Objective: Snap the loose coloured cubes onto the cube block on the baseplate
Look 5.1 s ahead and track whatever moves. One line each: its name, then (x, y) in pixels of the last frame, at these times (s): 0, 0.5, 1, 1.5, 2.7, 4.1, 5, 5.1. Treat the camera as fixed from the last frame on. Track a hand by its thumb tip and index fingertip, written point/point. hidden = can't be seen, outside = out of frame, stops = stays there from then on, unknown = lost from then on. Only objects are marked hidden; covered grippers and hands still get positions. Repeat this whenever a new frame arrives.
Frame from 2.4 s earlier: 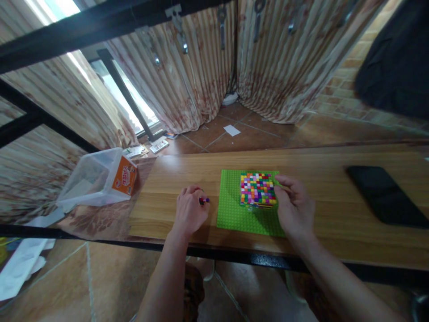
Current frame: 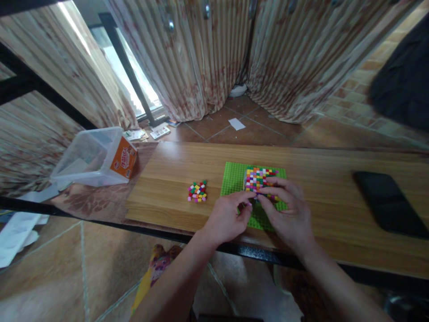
left hand: (250, 207)/(261, 199) (250, 208)/(261, 199) (250, 208)/(261, 200) (250, 207)/(260, 198) (253, 194)/(258, 194) (251, 194)/(252, 184) (249, 195)/(248, 175) (249, 195)/(248, 176)
right hand: (261, 195)/(259, 193) (263, 193)/(261, 189) (262, 192)/(260, 189) (262, 191)/(257, 192) (276, 184)/(274, 182) (276, 183)/(274, 182) (256, 189)/(270, 173) (256, 189)/(270, 174)

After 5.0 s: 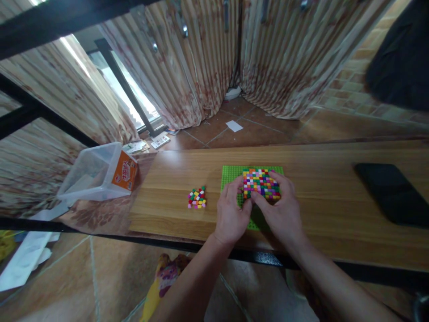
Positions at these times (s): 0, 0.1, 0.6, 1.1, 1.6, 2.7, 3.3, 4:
dark green cube piece: hidden hidden hidden (207, 187) (240, 194) (245, 195) stops
left hand: (248, 198)/(244, 178) (248, 198)/(245, 179) (206, 191)/(208, 181) (206, 189)/(208, 190) (241, 198)/(241, 198) (245, 196)/(246, 199) stops
right hand: (254, 191)/(267, 174) (254, 191)/(267, 175) (260, 188)/(268, 178) (263, 186)/(268, 178) (268, 183)/(268, 179) (269, 183)/(266, 180) (251, 192)/(262, 177) (249, 192)/(261, 176)

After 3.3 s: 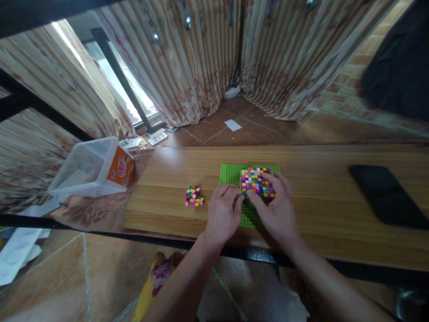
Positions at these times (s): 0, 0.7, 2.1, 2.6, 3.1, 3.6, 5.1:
left hand: (242, 195)/(245, 198) (241, 194)/(245, 200) (203, 184)/(209, 179) (188, 191)/(198, 190) (194, 189)/(200, 191) (230, 192)/(238, 188) (245, 194)/(250, 183)
right hand: (250, 190)/(260, 176) (247, 191)/(260, 175) (260, 184)/(261, 178) (261, 185)/(262, 178) (261, 185)/(261, 178) (261, 183)/(260, 177) (253, 188)/(261, 176)

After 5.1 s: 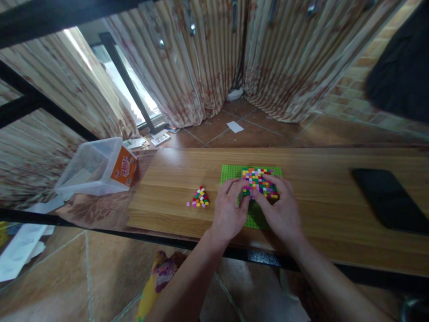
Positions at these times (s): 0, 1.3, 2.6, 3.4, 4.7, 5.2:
green baseplate with multicoloured cube block: (255, 186) (255, 194) (252, 196) (253, 202) stops
left hand: (246, 195)/(251, 185) (265, 211)/(242, 173) (228, 206)/(232, 166) (202, 191)/(206, 195) (230, 181)/(237, 180) (229, 185)/(238, 184)
right hand: (253, 189)/(262, 178) (270, 187)/(274, 179) (276, 184)/(270, 180) (252, 199)/(256, 184) (270, 186)/(264, 181) (258, 192)/(253, 192)

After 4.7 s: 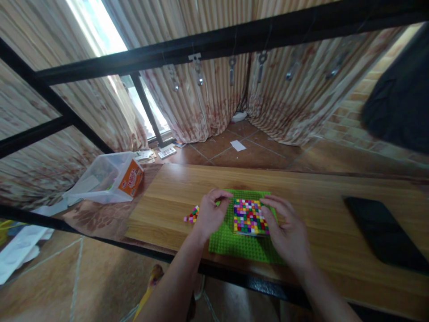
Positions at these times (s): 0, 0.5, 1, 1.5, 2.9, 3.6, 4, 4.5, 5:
left hand: (227, 200)/(234, 199) (226, 203)/(234, 204) (230, 206)/(237, 201) (233, 205)/(243, 201) (217, 205)/(225, 202) (206, 202)/(211, 205) (238, 198)/(244, 199) (249, 200)/(255, 202) (249, 203)/(254, 193)
right hand: (263, 208)/(258, 203) (251, 213)/(247, 212) (261, 199)/(255, 196) (254, 197)/(251, 198) (253, 204)/(253, 202) (265, 201)/(263, 200) (263, 202)/(260, 202) (261, 203)/(257, 203) (259, 202)/(255, 201)

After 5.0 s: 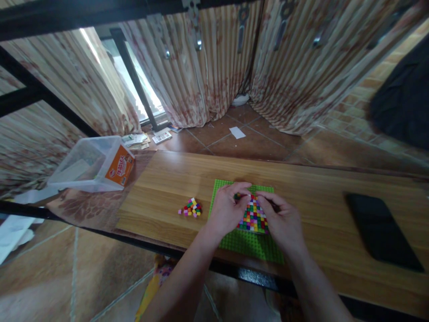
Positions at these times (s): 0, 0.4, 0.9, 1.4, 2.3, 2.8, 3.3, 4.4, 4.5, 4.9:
left hand: (247, 197)/(254, 187) (247, 197)/(254, 186) (246, 198)/(254, 186) (244, 198)/(247, 185) (187, 205)/(190, 206) (190, 204)/(195, 207) (192, 200)/(195, 202) (255, 204)/(252, 199) (255, 202)/(250, 202) (253, 200)/(250, 206)
right hand: (258, 197)/(253, 195) (252, 193)/(248, 192) (252, 196)/(248, 193) (253, 195)/(251, 194) (259, 196)/(256, 196) (259, 197)/(256, 196) (258, 196)/(255, 196) (257, 202)/(251, 196) (256, 201)/(252, 195) (250, 204)/(247, 200)

